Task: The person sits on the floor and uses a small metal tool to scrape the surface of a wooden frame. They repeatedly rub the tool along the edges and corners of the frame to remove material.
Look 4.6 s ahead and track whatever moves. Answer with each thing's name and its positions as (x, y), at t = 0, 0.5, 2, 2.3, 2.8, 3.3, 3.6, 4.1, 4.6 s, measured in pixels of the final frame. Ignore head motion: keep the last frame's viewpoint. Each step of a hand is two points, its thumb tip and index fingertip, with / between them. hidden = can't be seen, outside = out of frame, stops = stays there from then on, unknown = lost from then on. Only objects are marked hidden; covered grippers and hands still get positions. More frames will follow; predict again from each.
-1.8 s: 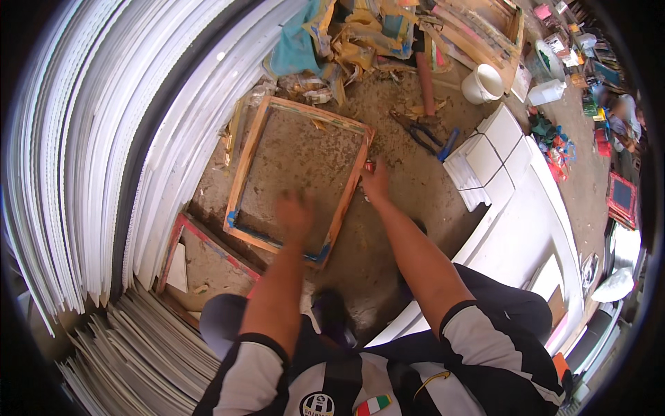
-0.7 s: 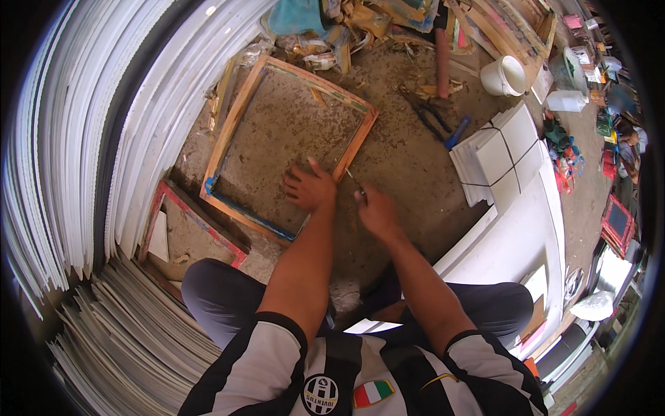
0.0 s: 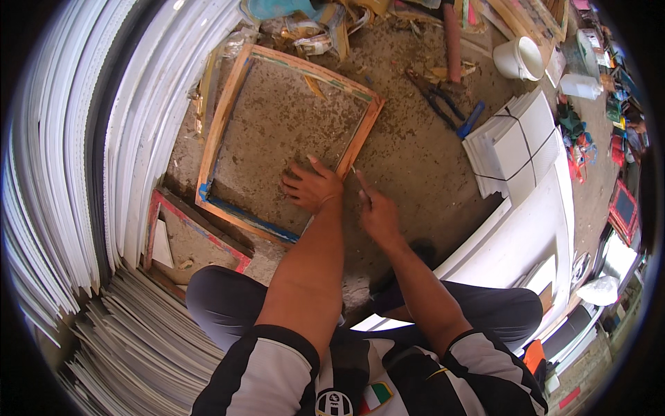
red and black utility knife: (364, 189) (359, 187) (363, 190) (362, 189) (360, 190) (359, 188) (364, 186) (379, 180) (361, 198)
right hand: (361, 194)/(358, 172) (360, 197)/(357, 172) (363, 197)/(356, 172) (363, 196)/(357, 173) (361, 200)/(356, 173) (364, 198)/(354, 176) (363, 188)/(356, 169) (375, 180)/(370, 160) (360, 208)/(357, 184)

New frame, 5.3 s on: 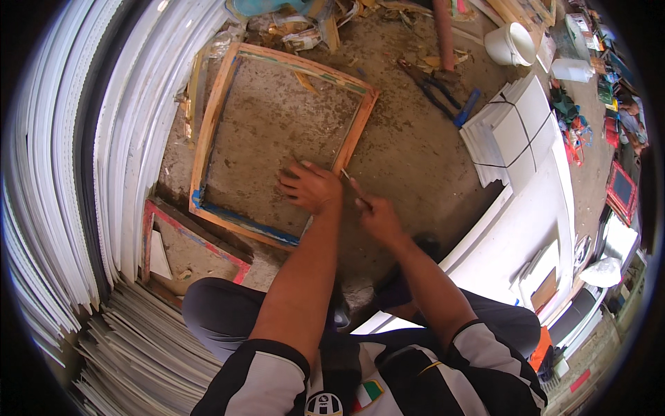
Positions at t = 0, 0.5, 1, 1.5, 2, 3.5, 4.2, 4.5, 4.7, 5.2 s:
wooden frame with blue-painted corners: (283, 144) (283, 143) (277, 145) (276, 148) (281, 152) (281, 155) (290, 153) (294, 161) stops
red and black utility knife: (359, 193) (370, 198) (368, 197) (357, 188) (362, 196) (358, 188) (369, 209) (364, 211) stops
left hand: (306, 164)/(289, 162) (305, 162)/(289, 162) (303, 157)/(288, 159) (309, 162)/(288, 153) (320, 168)/(305, 155) (325, 173)/(323, 171) (326, 177)/(323, 173) (332, 201)/(327, 191) stops
right hand: (358, 205)/(353, 178) (363, 194)/(355, 175) (365, 185)/(351, 172) (358, 193)/(351, 175) (362, 202)/(355, 183) (353, 192)/(349, 174) (370, 214)/(363, 196) (363, 217)/(356, 199) stops

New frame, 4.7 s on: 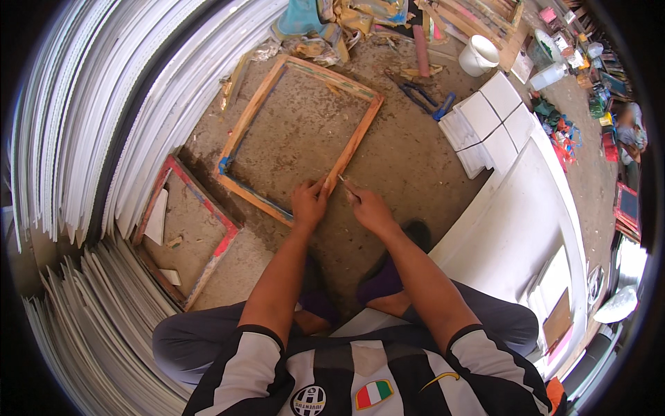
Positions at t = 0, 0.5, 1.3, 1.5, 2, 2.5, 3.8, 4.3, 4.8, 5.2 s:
red and black utility knife: (353, 193) (351, 194) (349, 193) (344, 192) (354, 205) (343, 204) (354, 219) (337, 217) (328, 215) (335, 216)
left hand: (326, 184)/(325, 178) (326, 183)/(325, 178) (326, 182)/(324, 181) (325, 181)/(324, 183) (322, 182)/(320, 185) (319, 193)/(317, 194) (316, 191)/(314, 197) (309, 206)/(305, 207) stops
right hand: (351, 196)/(347, 182) (352, 199)/(346, 185) (347, 197)/(343, 183) (345, 200)/(343, 183) (349, 192)/(340, 185) (342, 209)/(337, 194) (347, 204)/(338, 196) (335, 221)/(329, 205) (330, 224)/(326, 209) (334, 219)/(329, 203)

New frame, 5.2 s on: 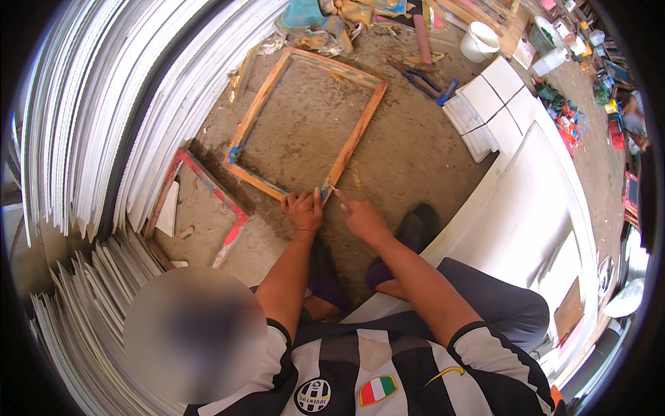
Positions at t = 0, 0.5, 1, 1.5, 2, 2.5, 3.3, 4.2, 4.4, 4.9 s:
red and black utility knife: (344, 202) (344, 202) (357, 197) (358, 195) (348, 193) (353, 198) (358, 192) (356, 207) (354, 205) (366, 199)
left hand: (318, 191)/(315, 196) (318, 192)/(315, 196) (328, 186)/(325, 191) (332, 182)/(330, 188) (330, 185)/(328, 190) (329, 183)/(327, 189) (325, 184)/(322, 187) (324, 184)/(322, 187) (323, 186)/(322, 188) (329, 188)/(332, 191)
right hand: (343, 205)/(338, 190) (342, 202)/(337, 189) (355, 200)/(348, 189) (359, 199)/(352, 186) (352, 204)/(348, 194) (355, 204)/(348, 189) (360, 198)/(351, 184) (357, 211)/(346, 197) (352, 211)/(346, 195) (363, 204)/(361, 189)

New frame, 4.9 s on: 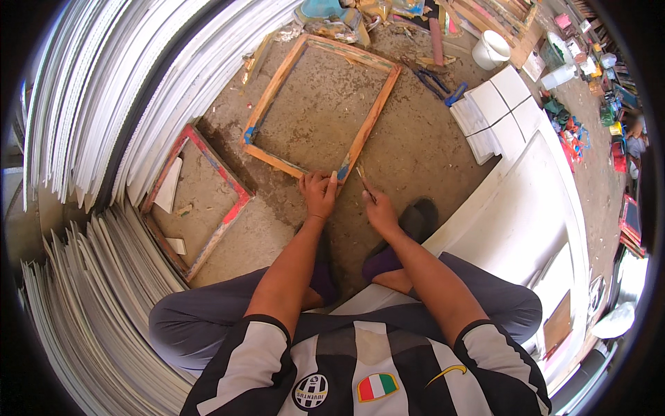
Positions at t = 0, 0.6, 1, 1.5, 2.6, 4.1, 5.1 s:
red and black utility knife: (368, 189) (351, 202) (347, 202) (349, 207) (357, 197) (350, 198) (345, 190)
left hand: (332, 175)/(335, 179) (321, 177)/(311, 165) (322, 178)/(312, 168) (321, 179)/(312, 171) unknown
right hand: (364, 194)/(363, 179) (353, 210)/(349, 194) (350, 210)/(348, 198) (346, 211)/(344, 196) (355, 200)/(349, 190) (349, 203)/(343, 191) (345, 195)/(339, 184)

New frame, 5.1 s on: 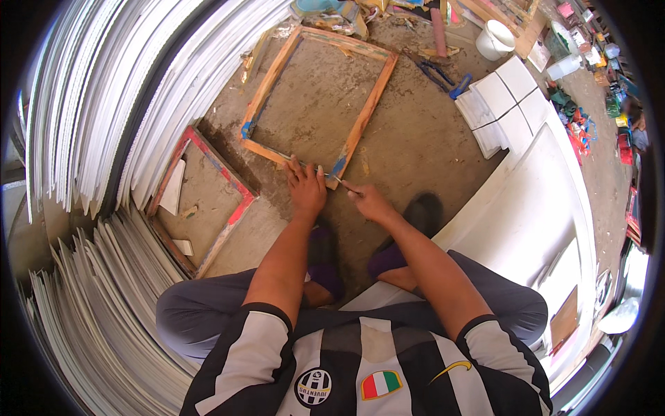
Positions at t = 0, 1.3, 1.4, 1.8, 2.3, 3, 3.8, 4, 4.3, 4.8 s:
wooden frame with blue-painted corners: (320, 105) (300, 112) stops
red and black utility knife: (349, 187) (376, 190) (374, 189) (367, 183) (361, 177) (365, 183) (373, 185) (370, 184) (368, 183) (362, 180)
left hand: (320, 172)/(310, 163) (347, 173)/(327, 164) (346, 168)/(329, 159) (348, 171)/(339, 157) stops
right hand: (349, 193)/(343, 182) (374, 198)/(371, 180) (372, 195)/(370, 178) (368, 187)/(365, 170) (362, 184)/(363, 173) (362, 185)/(364, 168) (373, 191)/(369, 175) (369, 189)/(367, 175) (367, 188)/(366, 175) (363, 189)/(363, 174)

